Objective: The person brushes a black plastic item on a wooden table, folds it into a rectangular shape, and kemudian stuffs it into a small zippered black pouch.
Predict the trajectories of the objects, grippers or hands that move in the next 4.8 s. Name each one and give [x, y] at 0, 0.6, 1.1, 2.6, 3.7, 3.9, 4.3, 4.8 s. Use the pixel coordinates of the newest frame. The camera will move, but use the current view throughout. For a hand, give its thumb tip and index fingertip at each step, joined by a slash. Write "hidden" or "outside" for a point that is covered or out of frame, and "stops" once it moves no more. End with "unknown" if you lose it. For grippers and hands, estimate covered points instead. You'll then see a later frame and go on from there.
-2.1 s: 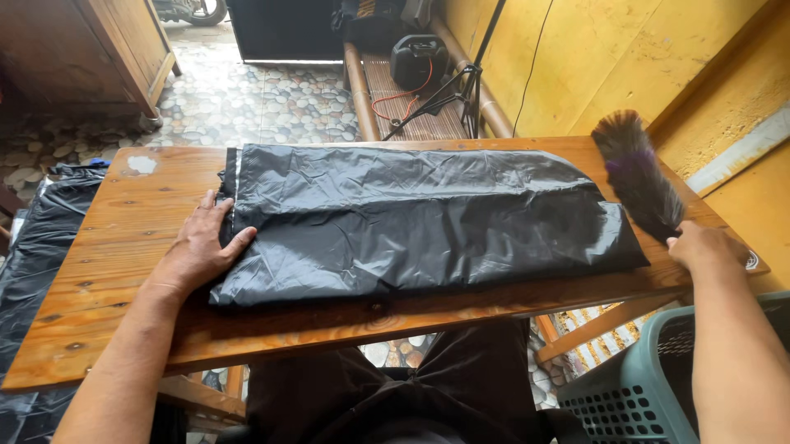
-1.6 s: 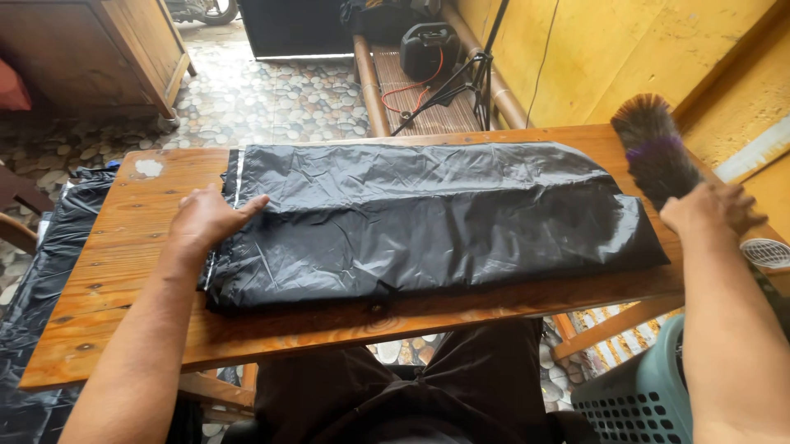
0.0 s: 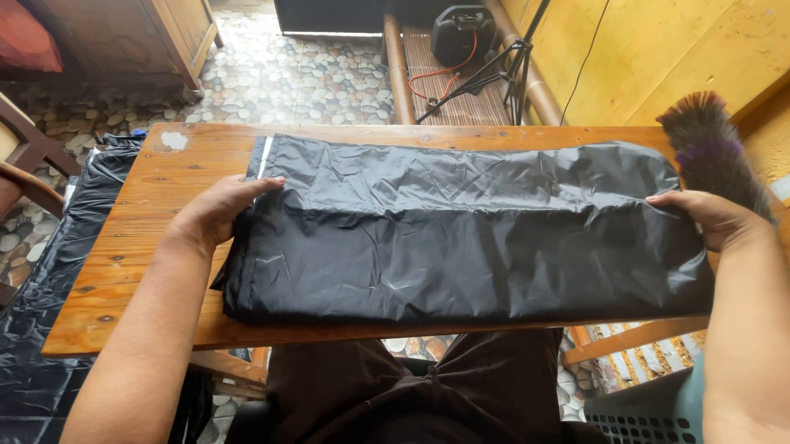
black plastic rain garment: [469, 231] [465, 222] [429, 122] [439, 220] [446, 224] [454, 223] stops
feather duster with green handle: [731, 185] [731, 185] [731, 185] [731, 185] [575, 188] [386, 256] [449, 243] [569, 236]
left hand: [286, 181]/[285, 188] [270, 181]/[271, 173] [187, 131]/[149, 103] [313, 205]/[297, 177] [302, 279]/[279, 230] stops
right hand: [647, 200]/[641, 206] [658, 201]/[657, 188] [720, 109]/[718, 89] [624, 190]/[641, 179] [600, 263]/[611, 228] [443, 354]/[433, 297] [444, 337]/[452, 290] [544, 303]/[558, 272]

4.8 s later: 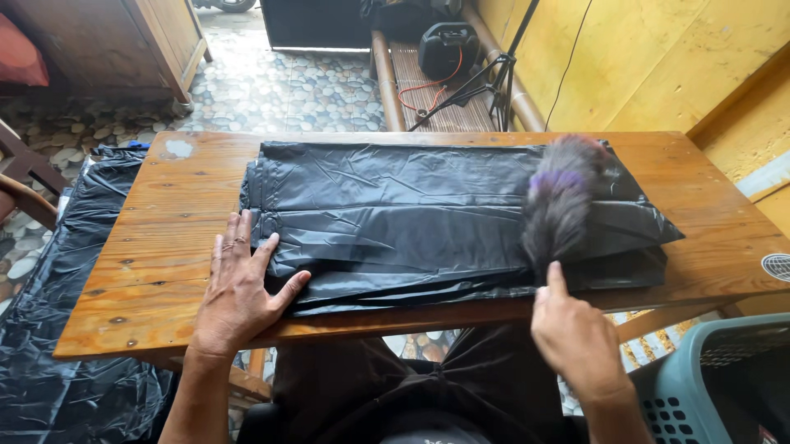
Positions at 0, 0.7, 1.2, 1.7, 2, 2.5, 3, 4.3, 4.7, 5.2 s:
black plastic rain garment: [451, 224] [447, 224] [450, 227] [443, 226] [447, 223] [449, 224] [446, 219] [442, 211] [448, 200] [456, 199]
feather duster with green handle: [558, 228] [623, 232] [440, 247] [681, 185] [680, 180] [686, 180] [664, 152] stops
left hand: [304, 278]/[277, 236] [303, 279]/[277, 239] [301, 278]/[276, 237] [300, 279]/[272, 234] [301, 281]/[279, 234] [321, 321]/[323, 267] [307, 308]/[328, 270] [256, 255]/[262, 253] [268, 184]/[267, 174] [288, 169]/[265, 156]
right hand: [537, 293]/[549, 265] [602, 284]/[615, 264] [491, 328]/[479, 287] [664, 235]/[673, 234] [679, 228]/[694, 222] [694, 232]/[705, 193] [571, 294]/[536, 245] [578, 243]/[566, 219] [555, 181]/[572, 157] [520, 170]/[527, 155]

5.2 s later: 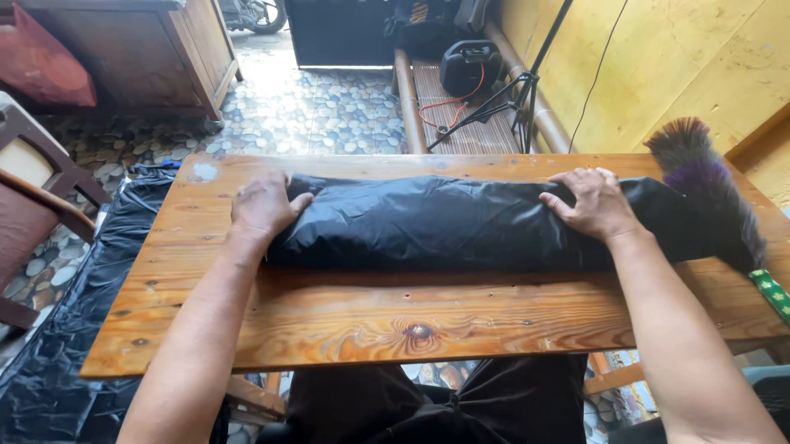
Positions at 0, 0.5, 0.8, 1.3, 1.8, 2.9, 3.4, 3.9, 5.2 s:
black plastic rain garment: [475, 224] [471, 223] [466, 221] [465, 223] [464, 225] [464, 222] [464, 222] [464, 218] [419, 236]
feather duster with green handle: [718, 210] [718, 210] [718, 210] [718, 210] [718, 210] [715, 215] [491, 213] [520, 240] [699, 203]
left hand: [308, 192]/[286, 179] [398, 202]/[376, 173] [395, 209]/[376, 184] [379, 209]/[361, 181] [368, 204]/[356, 180] [324, 187]/[319, 174] [319, 195]/[309, 182] [312, 196]/[310, 184] [400, 214]/[382, 195]
right hand: [543, 196]/[550, 180] [428, 236]/[427, 199] [451, 226]/[454, 197] [579, 204]/[595, 183] [600, 204]/[610, 191] [751, 282]/[758, 274] [525, 268]/[540, 258] [551, 312]/[557, 275] [709, 240]/[735, 219]

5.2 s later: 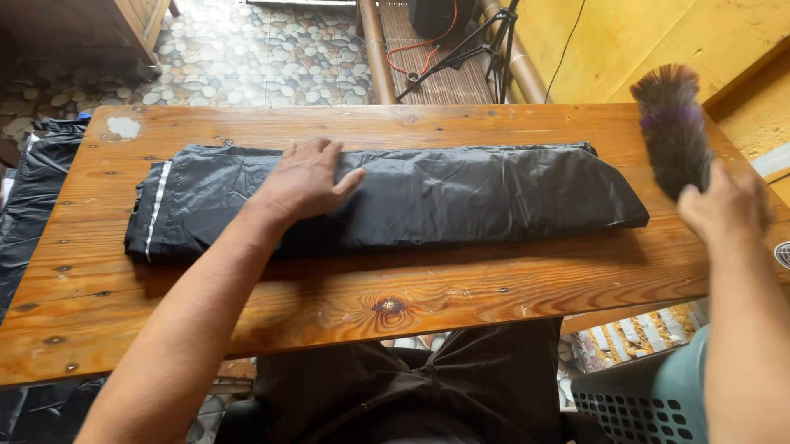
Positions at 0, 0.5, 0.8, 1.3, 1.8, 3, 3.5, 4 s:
feather duster with green handle: [681, 158] [653, 172] stops
left hand: [367, 177]/[345, 154] [432, 185]/[413, 152] [432, 184]/[413, 152] [432, 188]/[413, 154] [314, 191]/[294, 154] [235, 179]/[224, 161] [225, 180]/[218, 165] [221, 177]/[218, 164]
right hand: [685, 196]/[710, 174] [536, 169]/[547, 150] [535, 170]/[545, 152] [518, 154]/[537, 127] [449, 187]/[455, 157] unknown

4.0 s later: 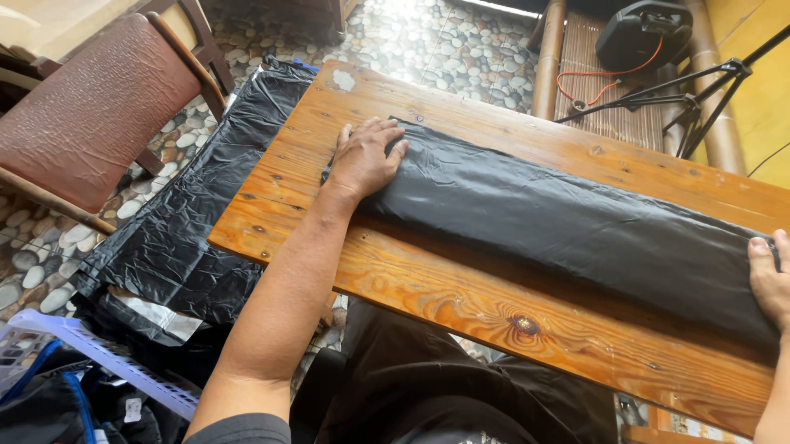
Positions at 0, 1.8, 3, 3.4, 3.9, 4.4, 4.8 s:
black plastic rain garment: [558, 228] [563, 226] [570, 218] [575, 223] [587, 232] [575, 232] [568, 230]
left hand: [407, 144]/[405, 132] [409, 146]/[404, 131] [674, 262]/[656, 208] [674, 257]/[648, 204] [441, 161]/[423, 124] [431, 154]/[421, 126] [401, 147]/[398, 126]

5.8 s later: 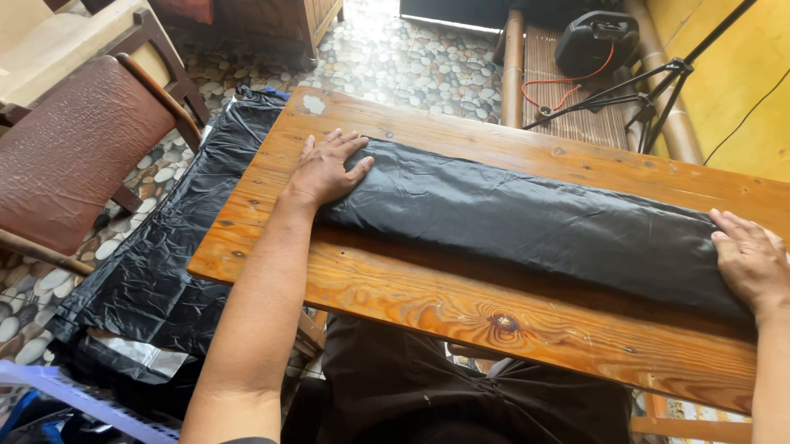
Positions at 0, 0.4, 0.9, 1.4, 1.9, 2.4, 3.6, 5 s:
black plastic rain garment: [533, 226] [534, 222] [537, 217] [533, 221] [537, 222] [548, 222] [580, 230] [600, 235]
left hand: [372, 161]/[368, 143] [372, 160]/[368, 141] [374, 159]/[370, 138] [375, 149]/[365, 124] [349, 187]/[304, 195] [380, 182]/[353, 167] [392, 227]/[411, 185] [415, 168]/[407, 139]
right hand: [719, 231]/[712, 211] [715, 231]/[712, 211] [547, 193]/[554, 168] [379, 190]/[389, 164] [385, 185]/[393, 164] [388, 189]/[396, 163] [448, 160]/[461, 153] [422, 174]/[434, 156]

